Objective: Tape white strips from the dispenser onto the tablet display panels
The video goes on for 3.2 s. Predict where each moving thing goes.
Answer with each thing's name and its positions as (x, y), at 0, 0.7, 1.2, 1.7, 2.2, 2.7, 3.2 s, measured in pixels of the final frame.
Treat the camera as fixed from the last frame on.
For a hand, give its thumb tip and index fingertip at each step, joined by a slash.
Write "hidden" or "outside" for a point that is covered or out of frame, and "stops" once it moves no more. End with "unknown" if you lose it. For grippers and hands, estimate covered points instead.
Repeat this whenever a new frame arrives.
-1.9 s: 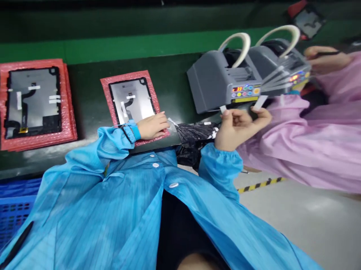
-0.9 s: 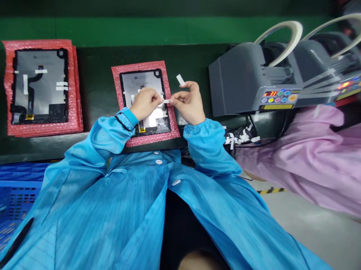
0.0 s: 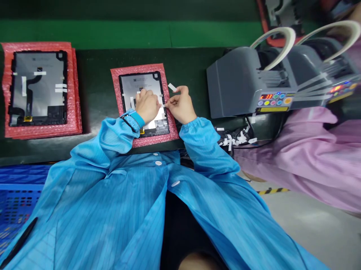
white tape strip: (172, 87) (164, 98) (163, 99) (162, 99) (162, 101) stops
left hand: (162, 103)/(156, 106) (163, 94)/(156, 97) (158, 97)/(153, 100) (157, 97)/(155, 101) (158, 98)/(155, 103) (156, 100)/(154, 102) (125, 99)/(120, 99)
right hand: (160, 102)/(168, 92) (164, 97)/(167, 101) (161, 97)/(167, 100) (161, 96)/(165, 100) (163, 98)/(165, 101) (166, 99)/(166, 101) (172, 104)/(167, 101)

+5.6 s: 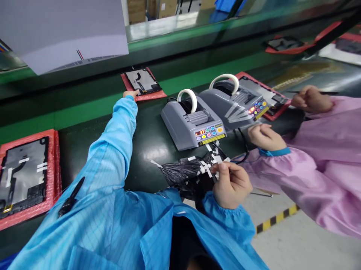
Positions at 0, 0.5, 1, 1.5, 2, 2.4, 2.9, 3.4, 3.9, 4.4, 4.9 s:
tablet display panel on pink bubble wrap: (142, 82) (121, 134) (114, 167) (119, 159) stops
white tape strip: (218, 159) (175, 170) (134, 163) (118, 147) stops
white tape strip: hidden hidden hidden hidden hidden hidden (204, 144) (205, 144) (225, 144) (223, 146) (150, 142)
white tape strip: hidden hidden hidden hidden hidden hidden hidden hidden (208, 143) (200, 148) (139, 155)
left hand: (140, 92)/(138, 91) (122, 144)/(115, 145) (106, 169)/(105, 162) (119, 162)/(122, 150) (119, 164)/(121, 149) (118, 162)/(120, 146) (134, 161)/(135, 149) (135, 161)/(136, 151) (135, 158)/(137, 149) (141, 161)/(142, 151) (137, 155)/(133, 157)
right hand: (220, 162)/(217, 167) (179, 171)/(179, 172) (135, 160)/(144, 161) (121, 144)/(123, 147) (121, 143)/(122, 145) (143, 146)/(150, 149) (209, 142)/(206, 151) (211, 143)/(205, 149) (223, 148)/(221, 149) (200, 150)/(217, 148) (140, 159)/(151, 143)

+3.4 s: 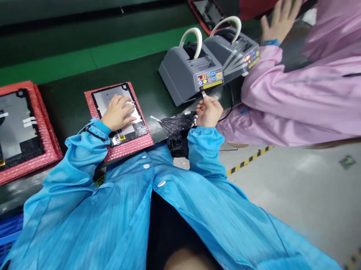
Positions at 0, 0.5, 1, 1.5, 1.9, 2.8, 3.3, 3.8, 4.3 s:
white tape strip: (204, 94) (222, 92) (224, 88) (155, 88) (145, 90) (142, 97) (139, 104) (137, 106) (136, 108)
white tape strip: hidden (206, 94) (201, 95) (142, 107) (138, 107) (138, 112) stops
left hand: (136, 117)/(136, 109) (137, 112)/(138, 106) (145, 111)/(144, 106) (140, 107)/(135, 112) (136, 107)/(131, 111) (137, 110)/(132, 115) (132, 102)/(129, 103) (132, 106)/(129, 110) (135, 106)/(131, 110)
right hand: (210, 91)/(203, 101) (221, 95)/(217, 99) (202, 96)/(217, 94) (145, 107)/(155, 93) (138, 107)/(146, 94) (137, 111)/(141, 99) (138, 106)/(143, 105) (137, 104)/(142, 106) (135, 106)/(139, 108)

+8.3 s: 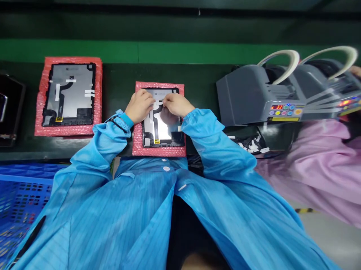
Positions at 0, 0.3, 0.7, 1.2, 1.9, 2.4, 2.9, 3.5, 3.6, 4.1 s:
white tape strip: hidden hidden hidden (269, 125) (301, 128) (218, 101) (204, 101) (195, 104) (194, 103) (188, 107)
white tape strip: hidden hidden hidden hidden (268, 122) (191, 117) (184, 115) (180, 118) stops
left hand: (153, 107)/(156, 105) (159, 113)/(159, 108) (163, 114)/(161, 105) (166, 108)/(164, 102) (190, 115)/(189, 108) (190, 116)/(185, 118) (179, 113)/(174, 117) (176, 117)/(172, 118) (176, 117)/(172, 118) (179, 105)/(175, 105)
right hand: (165, 103)/(162, 107) (163, 103)/(163, 106) (211, 104)/(210, 117) (276, 123)/(266, 131) (274, 123)/(289, 129) (197, 115)/(212, 109) (184, 113)/(199, 107) (180, 116)/(191, 109) (179, 116)/(190, 108) (182, 112)/(188, 110)

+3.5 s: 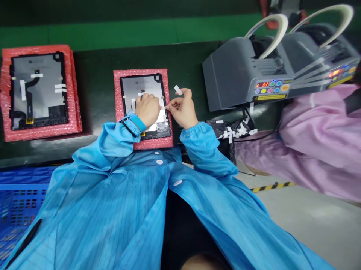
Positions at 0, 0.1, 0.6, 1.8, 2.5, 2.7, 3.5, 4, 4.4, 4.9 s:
tablet display panel on pink bubble wrap: (145, 107) (145, 107) (145, 107) (145, 107) (145, 107) (145, 107) (49, 79) (33, 90) stops
tablet display panel on pink bubble wrap: (284, 9) (284, 9) (284, 9) (284, 9) (284, 9) (284, 9) (284, 9) (284, 9) (284, 9) outside
white tape strip: (141, 94) (141, 94) (141, 94) (141, 94) (141, 94) (141, 94) (41, 53) (34, 63) (29, 70) (29, 70)
white tape strip: (178, 90) (177, 90) (171, 94) (163, 103) (161, 103) (164, 104) (82, 72) (66, 77) (54, 80) (54, 80)
white tape strip: (164, 107) (164, 107) (163, 108) (163, 108) (163, 108) (163, 108) (82, 78) (66, 82) (54, 85) (54, 85)
left hand: (160, 106)/(157, 108) (160, 106)/(157, 108) (160, 93)/(157, 93) (158, 101)/(155, 105) (158, 108)/(156, 104) (142, 102)/(137, 98) outside/(1, 76) (32, 51)/(13, 27) (183, 30)/(177, 33) (196, 23)/(196, 18)
right hand: (163, 105)/(174, 96) (163, 105)/(174, 96) (164, 101)/(171, 97) (165, 102)/(164, 104) (170, 114)/(160, 107) (173, 105)/(168, 102) (72, 58)/(77, 68) (104, 93)/(105, 89) (257, 110)/(240, 118) (279, 98)/(259, 111)

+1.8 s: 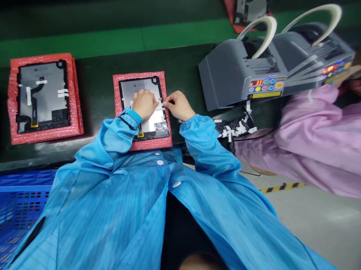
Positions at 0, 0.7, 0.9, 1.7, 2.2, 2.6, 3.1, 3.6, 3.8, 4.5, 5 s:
tablet display panel on pink bubble wrap: (143, 109) (143, 109) (143, 109) (54, 85) (38, 95) stops
tablet display panel on pink bubble wrap: (250, 9) (250, 9) (250, 9) (250, 9) (250, 9) (250, 9) outside outside outside (145, 101) (144, 105)
white tape strip: (140, 96) (140, 96) (140, 96) (47, 61) (40, 71) (35, 77) stops
white tape strip: (162, 104) (160, 105) (162, 105) (83, 77) (68, 82) (57, 86) stops
white tape strip: (161, 109) (161, 109) (161, 109) (84, 83) (69, 87) (58, 90) stops
white tape strip: hidden hidden hidden hidden hidden (257, 99) (264, 98) (297, 106) (268, 103) (182, 89) (175, 88)
left hand: (156, 102)/(154, 106) (156, 110)/(154, 105) (140, 104)/(136, 101) (4, 82)/(10, 84) (38, 60)/(22, 40) (178, 35)/(173, 39) (191, 28)/(191, 24) (175, 16)/(173, 9) (158, 41)/(158, 33) (127, 122)/(117, 107) (130, 111)/(133, 108)
right hand: (163, 104)/(163, 105) (168, 115)/(159, 108) (171, 106)/(166, 104) (74, 65)/(79, 74) (103, 96)/(105, 93) (251, 108)/(237, 117) (273, 96)/(255, 109) (294, 113)/(282, 120) (266, 108)/(260, 111) (165, 106)/(182, 98) (168, 102)/(172, 96)

